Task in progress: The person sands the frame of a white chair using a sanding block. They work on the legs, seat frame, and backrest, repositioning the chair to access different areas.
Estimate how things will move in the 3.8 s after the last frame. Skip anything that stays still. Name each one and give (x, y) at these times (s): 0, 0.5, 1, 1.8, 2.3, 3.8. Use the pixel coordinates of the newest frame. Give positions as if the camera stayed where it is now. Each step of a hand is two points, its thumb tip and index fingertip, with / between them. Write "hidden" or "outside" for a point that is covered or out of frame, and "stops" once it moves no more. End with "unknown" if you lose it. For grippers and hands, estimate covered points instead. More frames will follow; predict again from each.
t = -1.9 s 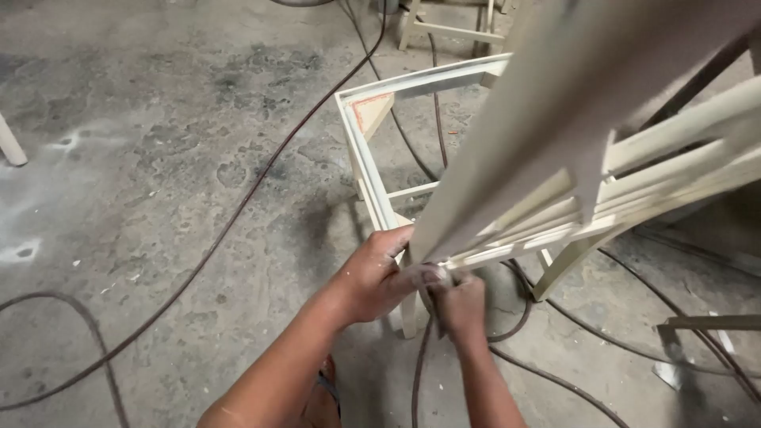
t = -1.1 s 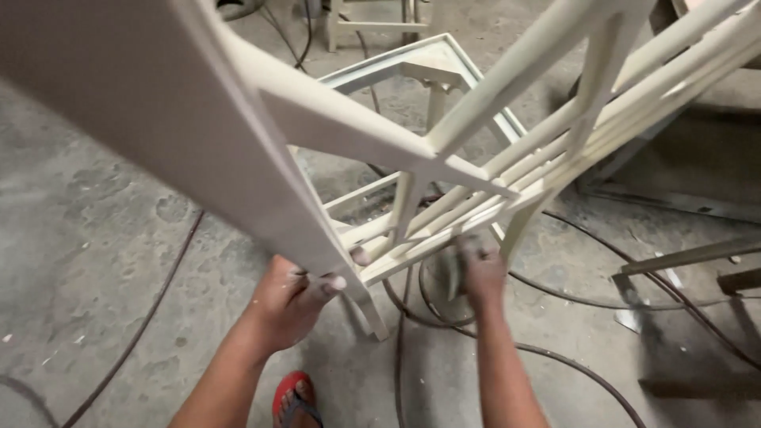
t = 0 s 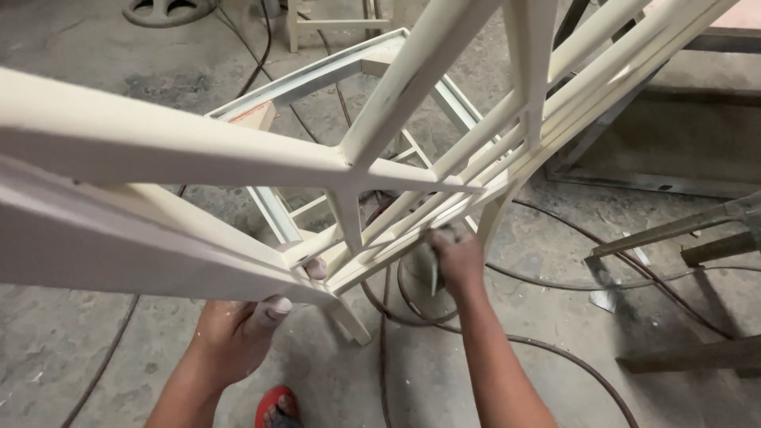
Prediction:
white lattice-back chair frame: (410, 184) (411, 182) (416, 181) (420, 185) (427, 179) (428, 177)
gray sanding block: (433, 262) (424, 265) (454, 245) (500, 224) (517, 211) (512, 182)
left hand: (280, 301)/(315, 299) (283, 299)/(316, 293) (281, 301)/(313, 279) (275, 300)/(305, 269) (283, 289)/(304, 254) (286, 290)/(315, 259)
right hand: (429, 234)/(430, 236) (419, 240)/(420, 257) (445, 220)/(445, 220) (508, 208)/(499, 207) (504, 226)/(513, 214) (503, 189)/(504, 185)

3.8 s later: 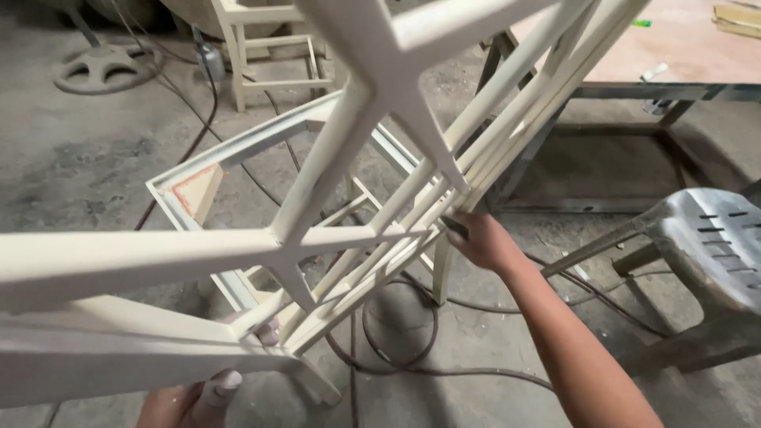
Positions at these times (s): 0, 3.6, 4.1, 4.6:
gray sanding block: (454, 226) (449, 222) (453, 228) (470, 238)
right hand: (447, 233)/(447, 229) (455, 242)/(443, 229) (454, 240)/(446, 227) (474, 255)/(456, 228)

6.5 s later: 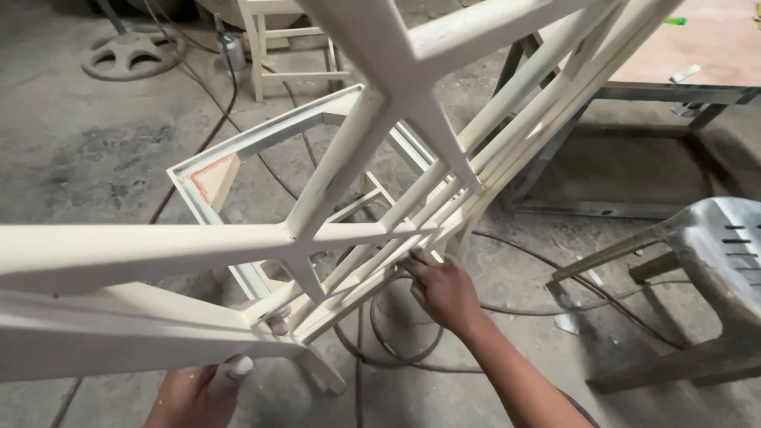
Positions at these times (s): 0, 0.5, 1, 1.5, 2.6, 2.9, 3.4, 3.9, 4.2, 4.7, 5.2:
gray sanding block: (417, 258) (426, 267) (412, 264) (411, 266) (429, 250) (433, 249) (429, 249) (429, 248) (428, 256) (434, 247) (429, 248)
right hand: (419, 281)/(400, 266) (430, 292)/(409, 263) (427, 288)/(400, 260) (436, 282)/(403, 263) (449, 264)/(425, 248) (427, 268)/(422, 246) (436, 263)/(425, 251) (431, 266)/(435, 261) (436, 276)/(418, 252) (427, 266)/(422, 245) (425, 268)/(422, 254)

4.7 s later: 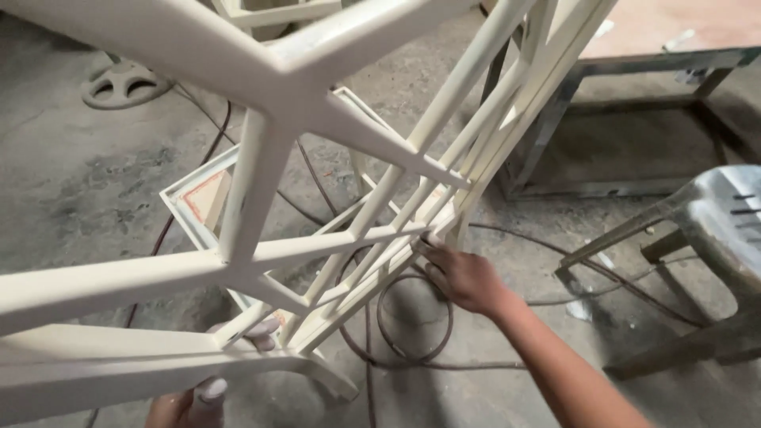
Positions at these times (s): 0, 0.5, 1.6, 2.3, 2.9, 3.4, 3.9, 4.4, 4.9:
white lattice-back chair frame: (354, 239) (354, 239) (351, 240) (354, 241) (302, 251) (294, 277) (294, 277) (294, 277) (273, 280)
gray sanding block: (426, 246) (421, 248) (422, 248) (408, 269) (456, 357) (466, 339) (454, 390) (331, 355) (350, 339)
left hand: (215, 377)/(258, 344) (217, 377)/(262, 345) (212, 377)/(257, 335) (219, 378)/(241, 331) outside (350, 378)/(316, 337) (393, 397)/(388, 372) (327, 354)/(335, 362) (343, 330)/(349, 350)
right hand: (419, 267)/(414, 245) (417, 269)/(414, 254) (420, 266)/(417, 242) (416, 284)/(405, 262) (460, 353)/(467, 354) (474, 347)/(484, 355) (455, 385)/(459, 389) (466, 318)/(467, 295) (399, 342)/(417, 283)

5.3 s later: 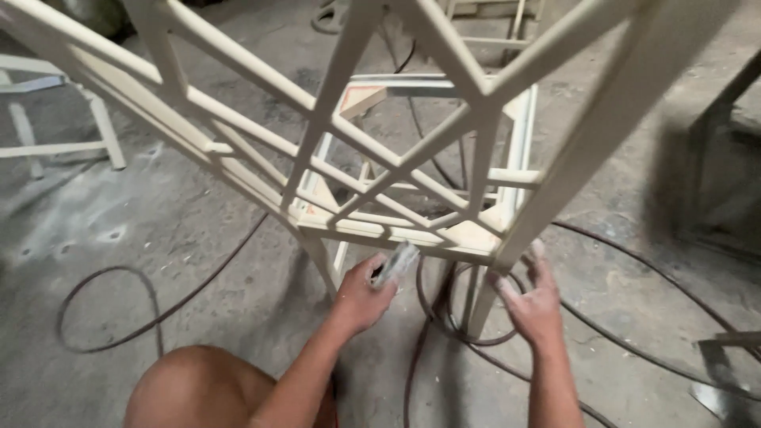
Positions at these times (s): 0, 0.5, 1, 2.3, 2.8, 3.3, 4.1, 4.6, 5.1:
white lattice-back chair frame: (395, 174) (404, 172) (411, 164) (429, 180) (405, 169) (392, 178) (409, 169) (399, 176) (403, 182)
gray sanding block: (396, 265) (352, 253) (346, 232) (339, 240) hidden hidden (340, 228) stops
left hand: (393, 276)/(386, 259) (366, 275)/(354, 242) (346, 254)/(354, 233) (346, 267)/(347, 267) unknown
right hand: (485, 275)/(529, 239) (514, 185)/(524, 191) (525, 180)/(526, 188) (565, 214)/(584, 208) (508, 203)/(518, 204) (549, 219)/(546, 223) (527, 180)/(534, 188) (540, 185)/(553, 183) (556, 190)/(555, 209)

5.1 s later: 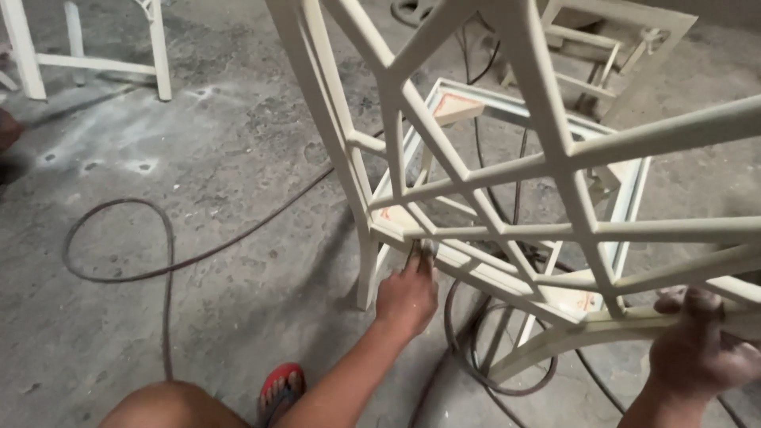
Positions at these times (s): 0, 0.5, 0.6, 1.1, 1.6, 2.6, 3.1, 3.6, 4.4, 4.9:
gray sanding block: (423, 251) (424, 249) (424, 249) (426, 256) (449, 264) (430, 253) (449, 260) stops
left hand: (428, 274)/(427, 251) (430, 266)/(429, 252) (427, 269)/(430, 249) (421, 285)/(434, 252) (445, 261)/(447, 279) (422, 271)/(434, 260) (448, 259)/(449, 284) (439, 256)/(440, 287) (448, 263)/(444, 304) (444, 282)/(452, 269)
right hand: (700, 291)/(692, 311) (694, 286)/(679, 307) (698, 286)/(679, 302) (700, 279)/(688, 301) (693, 276)/(710, 278) (696, 278)/(701, 291) (698, 277)/(684, 289) (696, 278)/(688, 292) (698, 278)/(710, 269) (700, 277)/(707, 299)

